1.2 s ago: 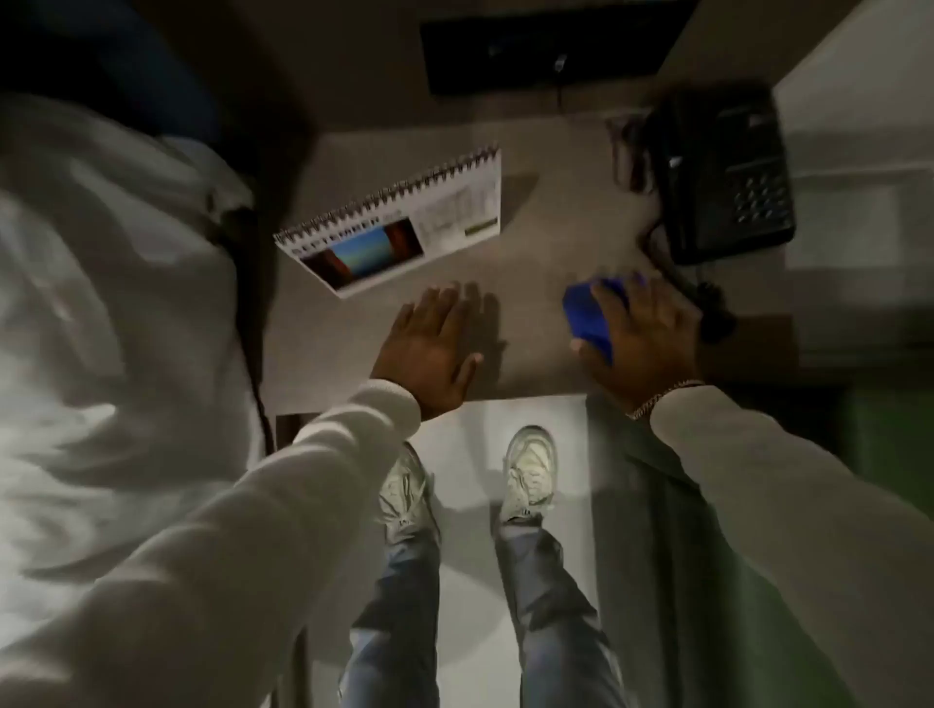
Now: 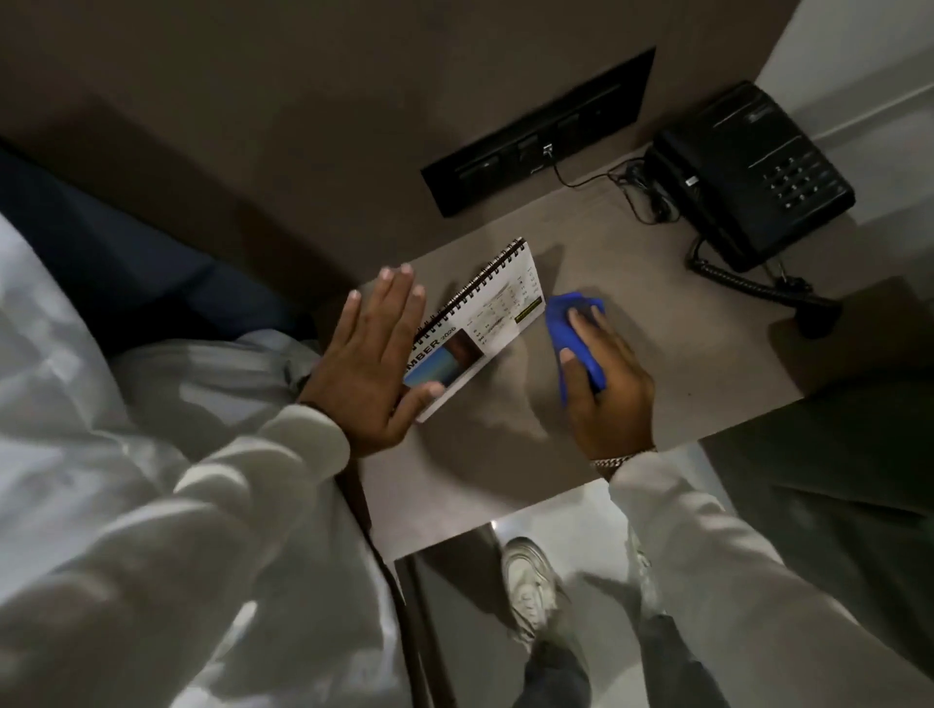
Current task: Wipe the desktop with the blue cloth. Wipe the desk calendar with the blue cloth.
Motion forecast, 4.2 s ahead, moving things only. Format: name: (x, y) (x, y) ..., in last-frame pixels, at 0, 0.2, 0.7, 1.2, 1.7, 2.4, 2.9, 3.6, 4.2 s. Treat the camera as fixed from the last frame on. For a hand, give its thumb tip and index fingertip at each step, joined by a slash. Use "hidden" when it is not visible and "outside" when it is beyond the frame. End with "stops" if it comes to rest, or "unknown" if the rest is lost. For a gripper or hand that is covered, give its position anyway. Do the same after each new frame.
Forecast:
blue cloth: (576, 345) (546, 348) (510, 328) (519, 327) (491, 353) (524, 340) (549, 311) (577, 418) (669, 352)
left hand: (443, 376)/(416, 292) (468, 358)/(453, 260) (468, 372)/(476, 269) (471, 377)/(478, 271) (469, 377)/(477, 273) (471, 376)/(480, 274) (471, 379)/(482, 277) (480, 370)/(475, 276) (593, 439)/(542, 390)
right hand: (571, 353)/(580, 315) (541, 355)/(554, 318) (489, 328)/(515, 294) (494, 327)/(519, 295) (460, 356)/(490, 322) (499, 334)/(525, 308) (513, 301)/(541, 278) (560, 426)/(554, 386) (626, 397)/(639, 333)

